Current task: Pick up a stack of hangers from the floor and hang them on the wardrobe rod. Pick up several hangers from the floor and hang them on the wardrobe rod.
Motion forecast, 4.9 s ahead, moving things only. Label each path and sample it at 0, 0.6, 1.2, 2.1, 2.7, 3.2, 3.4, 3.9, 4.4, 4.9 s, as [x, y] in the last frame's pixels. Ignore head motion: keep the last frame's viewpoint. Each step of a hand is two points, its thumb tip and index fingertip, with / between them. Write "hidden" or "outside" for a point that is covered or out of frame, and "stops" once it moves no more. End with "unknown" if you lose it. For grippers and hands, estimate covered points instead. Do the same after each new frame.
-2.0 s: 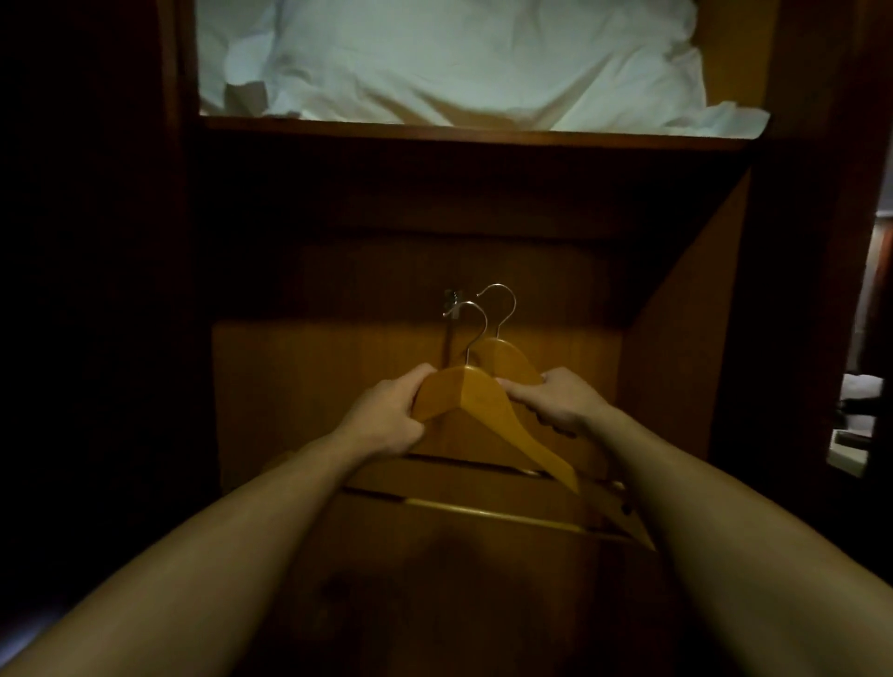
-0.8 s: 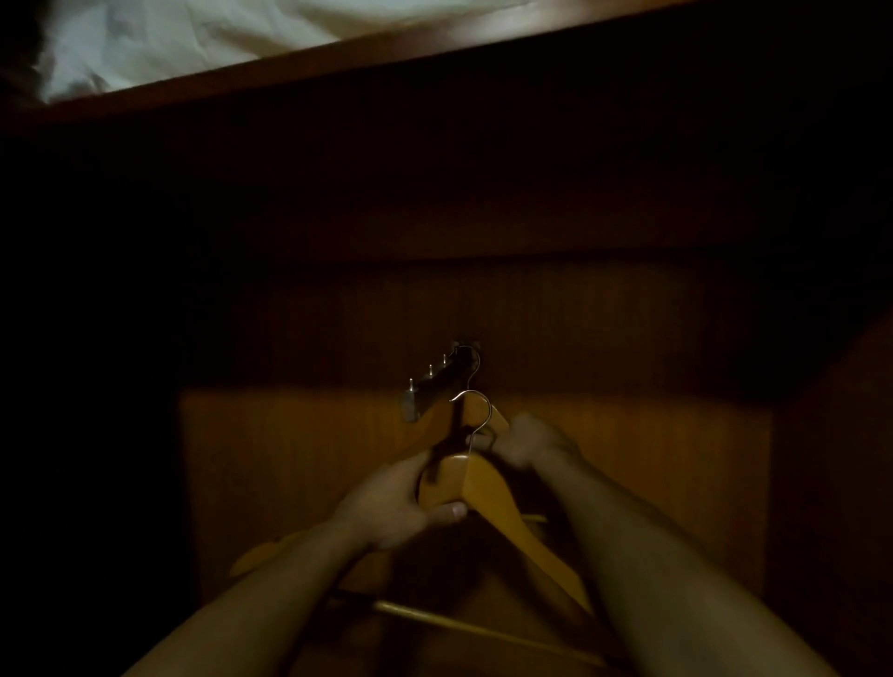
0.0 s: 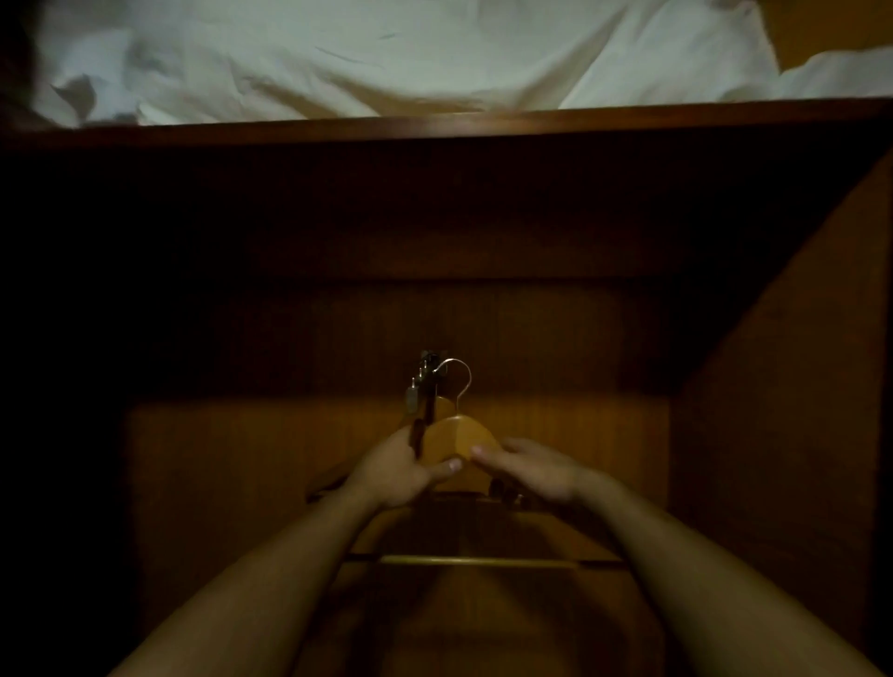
light wooden hanger: [458, 463] [454, 432] [436, 439] [437, 448] [437, 448] [437, 448] [437, 448] hidden hidden hidden
left hand: [463, 461]/[446, 430] [409, 440]/[411, 420] [403, 448]/[396, 420] [382, 487]/[349, 448] outside/[81, 610] unknown
right hand: [471, 438]/[475, 458] [474, 421]/[485, 444] [455, 434]/[465, 442] [422, 501]/[435, 464] [139, 673]/[212, 557] unknown

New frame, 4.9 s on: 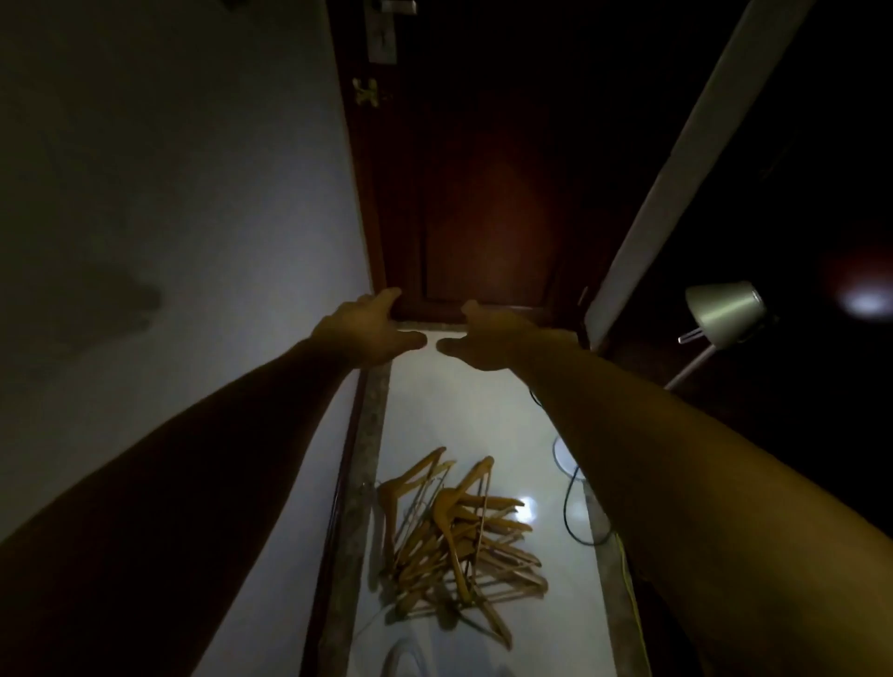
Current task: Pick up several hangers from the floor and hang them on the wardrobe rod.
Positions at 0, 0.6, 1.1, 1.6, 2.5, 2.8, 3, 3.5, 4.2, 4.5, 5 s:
slim wooden hanger: [399, 500] [399, 500] [399, 500] [399, 500] [405, 494] [402, 495] [401, 493] [401, 489] [434, 458] [450, 432] [484, 373]
thick glossy wooden hanger: [458, 516] [458, 516] [458, 516] [458, 516] [452, 517] [451, 518] [452, 519] [452, 514] [464, 496] [480, 480] [509, 447]
left hand: [426, 335]/[399, 290] [464, 405]/[440, 368] [471, 459]/[453, 430] [462, 503]/[444, 486] [409, 516]/[395, 513] [401, 516]/[386, 513] [400, 515]/[386, 513] [396, 512]/[391, 513] [427, 469]/[426, 477] [447, 444]/[442, 453] [470, 392]/[444, 387]
right hand: [439, 342]/[467, 313] [474, 406]/[496, 388] [481, 481]/[487, 479] [460, 515]/[469, 509] [441, 533]/[448, 529] [439, 534]/[444, 527] [443, 543]/[445, 531] [445, 538]/[445, 528] [455, 512]/[456, 500] [471, 499]/[472, 487] [497, 476]/[496, 460]

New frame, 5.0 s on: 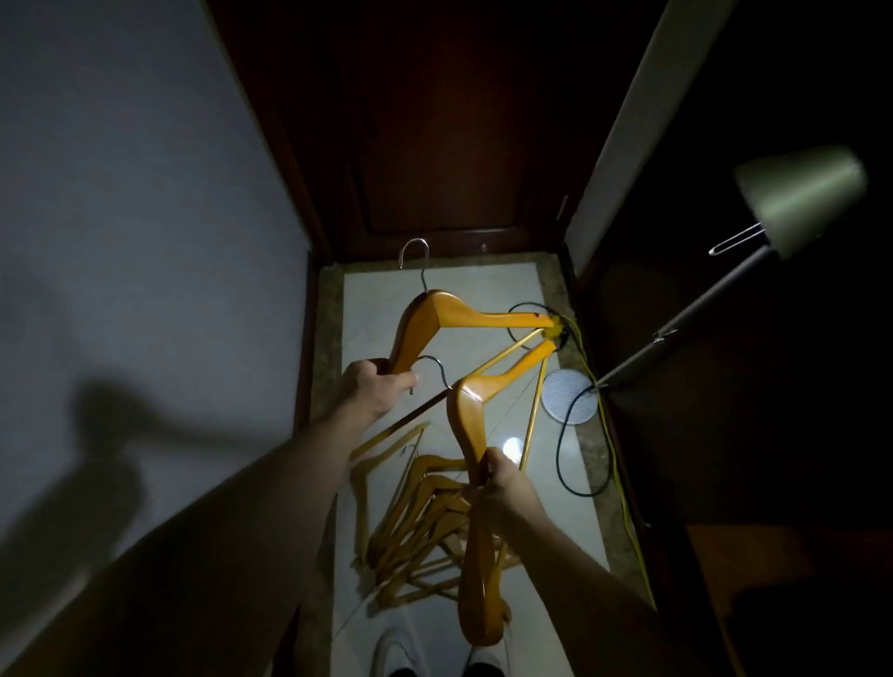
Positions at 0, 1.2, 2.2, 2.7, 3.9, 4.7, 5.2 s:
slim wooden hanger: [435, 338] [876, 174] hidden hidden hidden hidden hidden
thick glossy wooden hanger: [483, 440] outside hidden hidden hidden hidden hidden
left hand: [418, 369]/[382, 363] [796, 269]/[729, 308] unknown
right hand: [470, 485]/[467, 461] [818, 532]/[819, 471] unknown

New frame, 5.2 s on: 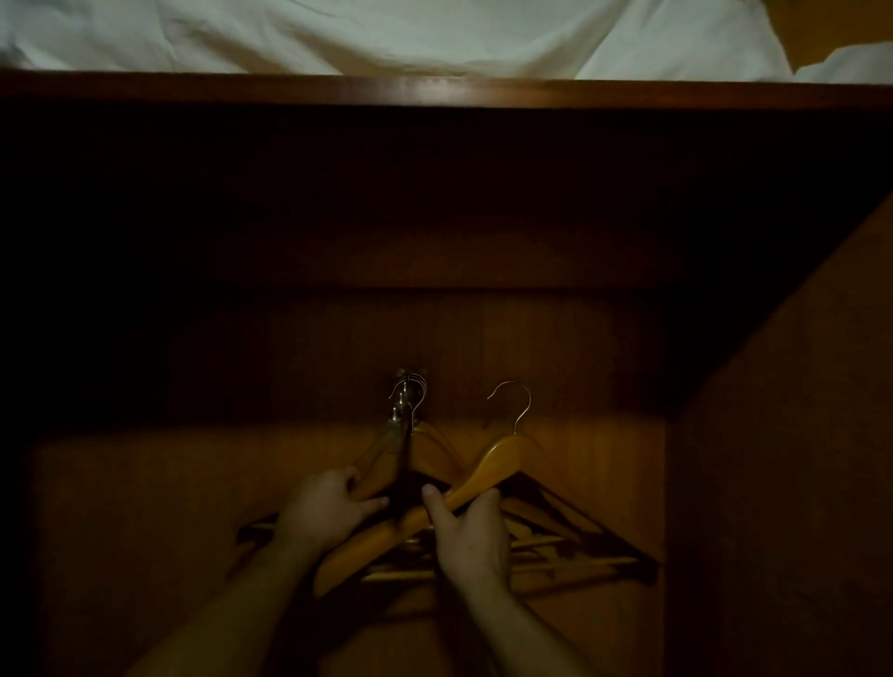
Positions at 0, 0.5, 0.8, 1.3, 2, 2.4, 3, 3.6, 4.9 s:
thick glossy wooden hanger: [508, 486] [458, 462] [442, 464] [423, 477] [420, 487] [424, 487] [421, 489] [421, 489] hidden
left hand: [390, 497]/[371, 492] [353, 474]/[342, 490] [336, 477]/[332, 527] [303, 497]/[290, 553] [278, 488]/[276, 510] [261, 513]/[245, 510] [288, 592]/[266, 584] outside unknown
right hand: [430, 485]/[457, 501] [359, 481]/[405, 483] [344, 474]/[389, 481] [321, 491]/[360, 497] [339, 506]/[377, 499] [346, 528]/[397, 521] [362, 599]/[426, 557] outside unknown

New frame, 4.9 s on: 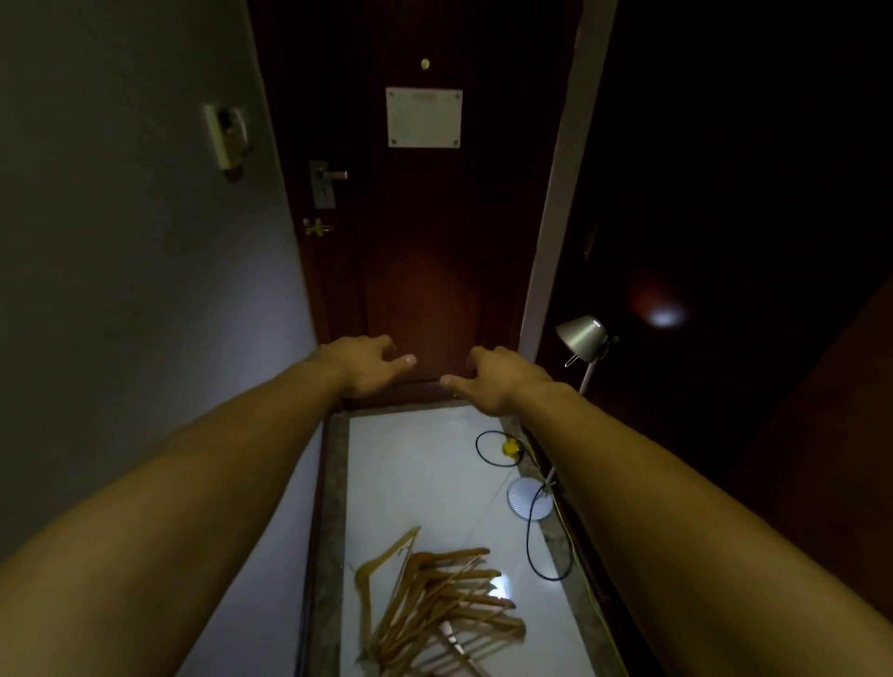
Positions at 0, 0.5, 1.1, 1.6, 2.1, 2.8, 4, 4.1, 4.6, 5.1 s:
left hand: [413, 357]/[390, 349] [411, 425]/[386, 420] [416, 458]/[389, 486] [370, 485]/[358, 497] [384, 536]/[374, 551] [396, 566]/[388, 576] [396, 568]/[394, 576] [394, 566]/[392, 574] [370, 588]/[357, 587] [372, 600]/[356, 592]
right hand: [440, 375]/[469, 362] [450, 441]/[473, 432] [437, 468]/[456, 463] [411, 485]/[423, 490] [413, 537]/[423, 543] [418, 575]/[425, 578] [411, 578]/[421, 575] [410, 574]/[419, 567] [418, 560]/[425, 546] [423, 562]/[432, 556]

